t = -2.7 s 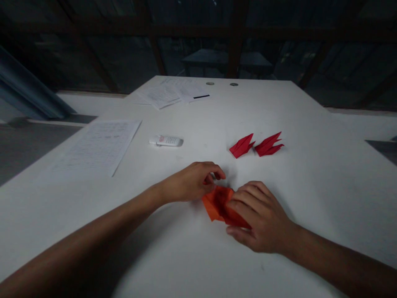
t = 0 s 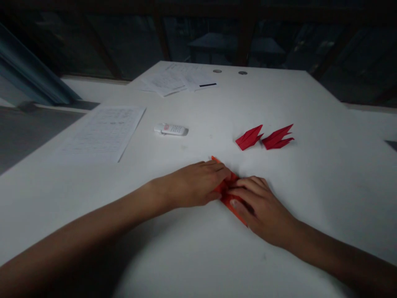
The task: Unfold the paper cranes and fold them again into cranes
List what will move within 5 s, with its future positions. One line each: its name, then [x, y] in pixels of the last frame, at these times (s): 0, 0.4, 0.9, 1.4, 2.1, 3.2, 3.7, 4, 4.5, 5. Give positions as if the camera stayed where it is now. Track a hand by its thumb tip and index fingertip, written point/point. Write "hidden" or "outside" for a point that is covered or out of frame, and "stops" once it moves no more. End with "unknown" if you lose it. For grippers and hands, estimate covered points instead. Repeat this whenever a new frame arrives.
left hand: [224, 195]/[230, 187] [219, 199]/[224, 188] [219, 197]/[224, 189] [220, 187]/[229, 193] [217, 196]/[224, 193] [221, 182]/[218, 168] [221, 183]/[226, 151] [226, 178]/[226, 168] [217, 190]/[223, 188] [220, 191]/[225, 180]
right hand: [234, 203]/[226, 197] [250, 185]/[232, 182] [243, 186]/[232, 182] [241, 188]/[233, 185] [241, 187]/[233, 185] [242, 187]/[235, 187] [245, 187]/[234, 186] [242, 184]/[239, 165] [242, 187]/[236, 190] [240, 187]/[237, 188]

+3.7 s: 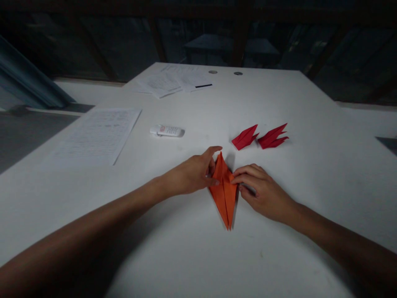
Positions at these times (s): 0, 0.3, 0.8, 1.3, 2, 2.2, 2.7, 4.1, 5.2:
orange paper crane: [224, 189] [223, 187] [224, 192] [224, 193] [228, 176] [228, 175] [230, 175] [229, 197] [237, 182]
left hand: [218, 182]/[222, 150] [222, 177]/[222, 168] [213, 190]/[220, 188] [217, 190]/[221, 179] [225, 163]/[224, 164] [227, 167]/[225, 166] [229, 173]/[222, 159] [230, 164]/[227, 171] [231, 165]/[227, 158]
right hand: [241, 185]/[231, 185] [239, 183]/[235, 165] [238, 186]/[233, 189] [236, 186]/[233, 187] [240, 171]/[237, 173] [240, 172]/[238, 174] [241, 175]/[241, 173] [234, 181]/[227, 172] [240, 170]/[237, 159]

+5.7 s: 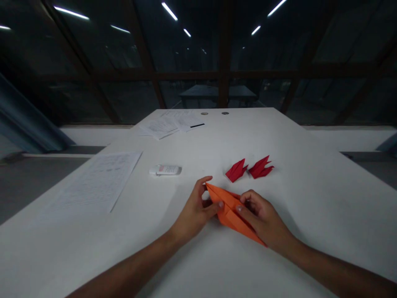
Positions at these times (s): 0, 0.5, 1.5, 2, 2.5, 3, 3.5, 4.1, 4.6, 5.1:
orange paper crane: [231, 211] [231, 228] [228, 226] [231, 230] [227, 227] [231, 228] [232, 223] [232, 218] [230, 216] [228, 209]
left hand: [222, 200]/[213, 178] [225, 217]/[228, 214] [222, 227]/[222, 227] [229, 239]/[231, 234] [223, 230]/[232, 213] [227, 231]/[230, 226] [228, 227]/[226, 223] [228, 223]/[229, 214] [225, 220]/[226, 195] [219, 210]/[227, 196]
right hand: [236, 205]/[241, 208] [240, 218]/[233, 214] [238, 240]/[236, 244] [238, 228]/[239, 233] [234, 228]/[234, 231] [233, 228]/[232, 223] [233, 229]/[231, 222] [239, 213]/[239, 213] [240, 213]/[239, 215] [244, 220]/[241, 232]

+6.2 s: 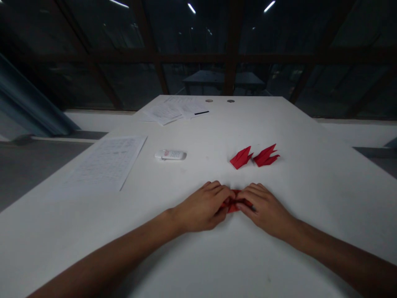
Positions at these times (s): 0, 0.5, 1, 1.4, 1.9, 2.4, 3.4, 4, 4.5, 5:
orange paper crane: [233, 203] [232, 198] [232, 199] [234, 202] [229, 205] [231, 206] [231, 203] [233, 208] [234, 206] [233, 188]
left hand: [226, 210]/[232, 207] [228, 208]/[235, 187] [227, 209]/[232, 181] [228, 197]/[229, 197] [233, 213]/[227, 205] [234, 224]/[229, 205] [232, 211]/[227, 209] [234, 211]/[226, 211] [232, 210]/[232, 206] [224, 188]/[220, 164]
right hand: [239, 204]/[237, 205] [239, 203]/[232, 190] [240, 204]/[234, 194] [240, 203]/[233, 195] [238, 206]/[235, 206] [238, 207]/[236, 206] [234, 211]/[233, 210] [237, 207]/[236, 211] [240, 204]/[238, 208] [246, 190]/[247, 190]

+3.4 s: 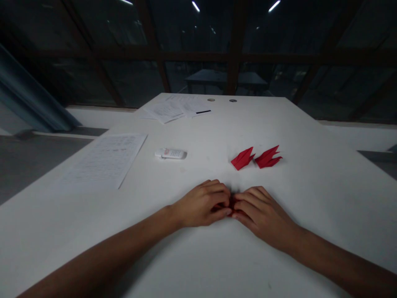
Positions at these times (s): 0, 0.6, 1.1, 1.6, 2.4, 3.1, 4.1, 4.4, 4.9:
orange paper crane: [231, 205] [233, 211] [234, 208] [234, 190] [237, 194] [235, 198] stops
left hand: [232, 213]/[227, 211] [234, 214]/[226, 212] [232, 212]/[232, 208] [225, 189]/[222, 164] [240, 197]/[233, 199] [235, 193]/[226, 181] [229, 195]/[234, 186] [232, 195]/[234, 188] [234, 197]/[234, 196]
right hand: [234, 214]/[234, 212] [238, 209]/[236, 213] [240, 207]/[238, 211] [247, 192]/[248, 192] [239, 194]/[240, 196] [239, 192]/[239, 192] [243, 193]/[236, 185] [244, 195]/[235, 187] [242, 196]/[238, 196]

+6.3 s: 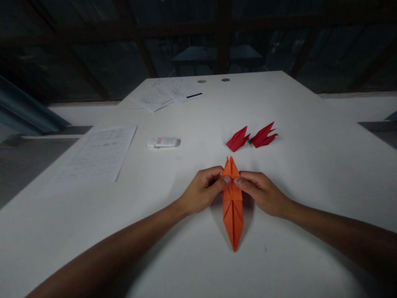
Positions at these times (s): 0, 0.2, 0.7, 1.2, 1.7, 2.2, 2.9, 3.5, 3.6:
orange paper crane: [233, 201] [234, 206] [235, 192] [232, 179] [231, 172] [233, 161] [240, 165] [238, 162] [238, 162]
left hand: [231, 178]/[229, 186] [230, 174]/[230, 185] [224, 164]/[222, 165] [224, 167]/[226, 167] [231, 185]/[230, 179] [232, 187]/[231, 172] [230, 180]/[227, 171] stops
right hand: [233, 180]/[241, 193] [232, 184]/[242, 196] [233, 186]/[229, 162] [236, 184]/[228, 176] [239, 180]/[236, 163] [244, 172]/[241, 159] [237, 180]/[238, 171] [239, 175]/[242, 172] [239, 174]/[242, 172]

